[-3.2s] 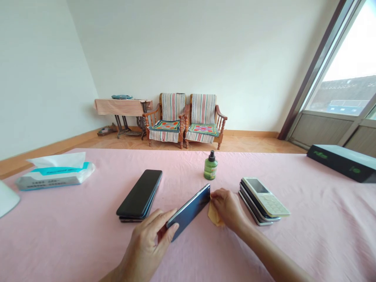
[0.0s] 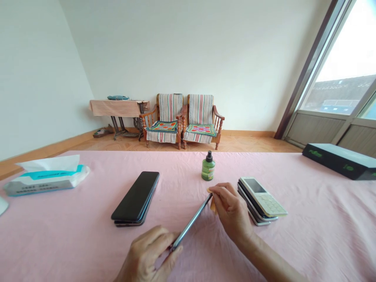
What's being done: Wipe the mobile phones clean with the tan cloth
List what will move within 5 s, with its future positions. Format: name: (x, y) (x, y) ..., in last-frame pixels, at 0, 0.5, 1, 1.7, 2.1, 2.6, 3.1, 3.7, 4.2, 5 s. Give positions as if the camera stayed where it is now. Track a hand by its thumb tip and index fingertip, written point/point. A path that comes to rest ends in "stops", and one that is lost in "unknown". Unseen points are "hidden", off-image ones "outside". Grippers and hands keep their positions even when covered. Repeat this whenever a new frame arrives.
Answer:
blue smartphone: (192, 222) (190, 220) (190, 219) (193, 213) (188, 211) (192, 211) (190, 215) stops
tan cloth: (212, 201) hidden hidden (183, 214) (186, 212) (189, 209) (192, 207) (209, 211) (211, 212) (213, 210)
left hand: (175, 244)/(180, 249) (173, 240)/(178, 249) (175, 238)/(179, 243) (175, 235)/(176, 242) (172, 229)/(168, 244) (175, 234)/(176, 241) (176, 235)/(179, 239) (175, 237)/(180, 238) (175, 237)/(180, 239) (176, 238)/(179, 242)
right hand: (216, 194)/(208, 192) (201, 216)/(189, 209) (201, 221)/(187, 211) (195, 228)/(180, 216) (193, 227)/(178, 219) (192, 230)/(176, 218) (201, 220)/(187, 209) (212, 203)/(204, 199) stops

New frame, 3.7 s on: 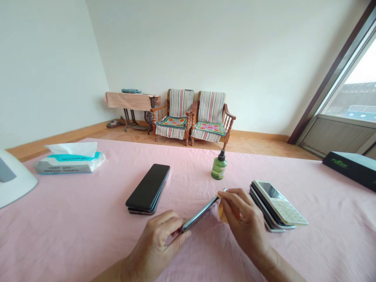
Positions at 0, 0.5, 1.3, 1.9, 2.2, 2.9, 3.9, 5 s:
tan cloth: (222, 210) (224, 211) (225, 209) (216, 207) (231, 207) (227, 209) (224, 211) (220, 213)
right hand: (225, 201)/(217, 196) (226, 202)/(218, 198) (227, 202)/(219, 197) (223, 206)/(214, 203) (235, 193)/(229, 191) (230, 197)/(222, 195) (228, 200)/(219, 197) (224, 202)/(216, 200)

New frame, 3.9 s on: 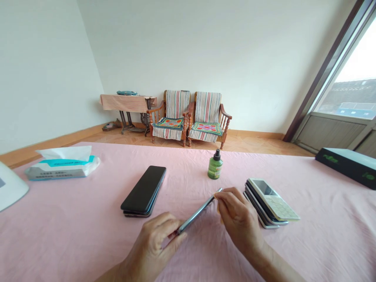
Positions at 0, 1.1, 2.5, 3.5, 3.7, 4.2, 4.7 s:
tan cloth: (219, 210) (215, 213) (217, 210) (219, 201) hidden hidden hidden
left hand: (183, 230)/(185, 237) (184, 230)/(184, 236) (183, 230)/(186, 235) (178, 222)/(181, 225) (178, 222)/(182, 225) (179, 223)/(182, 228) (180, 224)/(181, 231)
right hand: (222, 199)/(214, 197) (219, 202)/(210, 199) (218, 201)/(211, 200) (222, 202)/(214, 199) (218, 205)/(208, 203) stops

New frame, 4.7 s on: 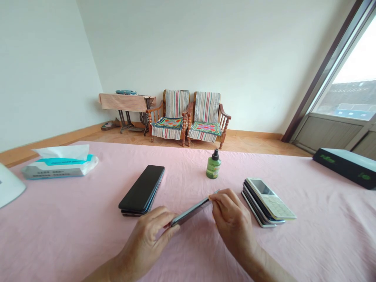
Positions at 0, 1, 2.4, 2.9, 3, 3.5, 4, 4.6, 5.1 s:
tan cloth: hidden (217, 201) (220, 206) (220, 204) (221, 200) (228, 202) (228, 203) (231, 196) (219, 196)
right hand: (216, 204)/(207, 202) (220, 189)/(216, 191) (220, 194)/(213, 191) (219, 192)/(212, 187) (220, 189)/(217, 185) (224, 186)/(221, 188) (223, 187)/(220, 193) (228, 183)/(224, 185) (220, 194)/(213, 192)

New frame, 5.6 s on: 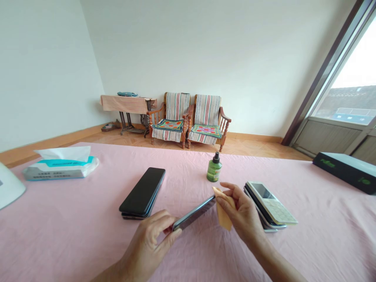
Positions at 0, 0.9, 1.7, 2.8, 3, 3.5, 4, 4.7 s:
tan cloth: (224, 209) (221, 196) (213, 201) (224, 222) (226, 219) (225, 198) (219, 207) (220, 208)
right hand: (217, 196)/(218, 187) (223, 198)/(217, 195) (219, 211)/(206, 194) (216, 199)/(214, 205) (212, 203)/(214, 204) (226, 196)/(221, 195) (218, 209)/(211, 198) (219, 211)/(212, 200)

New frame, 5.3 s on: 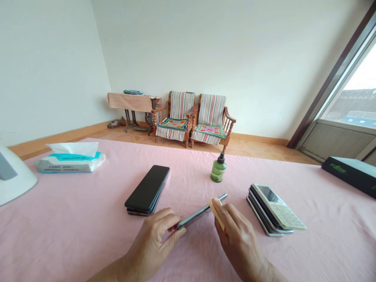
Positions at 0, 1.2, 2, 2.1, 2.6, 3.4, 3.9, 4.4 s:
blue smartphone: (201, 212) (200, 212) (204, 215) (203, 213) (202, 211) (203, 216) (188, 219) (196, 220)
tan cloth: (217, 212) (205, 219) (189, 230) (203, 221) (230, 213) (229, 221) (228, 218) (224, 235)
left hand: (183, 226)/(183, 234) (185, 227)/(183, 236) (186, 229)/(182, 241) (185, 229)/(183, 239) (183, 227)/(181, 236) (177, 233)/(186, 235) (170, 223)/(176, 221) (182, 229)/(192, 225)
right hand: (221, 214)/(213, 199) (209, 225)/(200, 208) (199, 243)/(186, 225) (207, 227)/(198, 212) (226, 195)/(221, 198) (223, 204)/(218, 205) (223, 200)/(219, 198) (226, 236)/(217, 216)

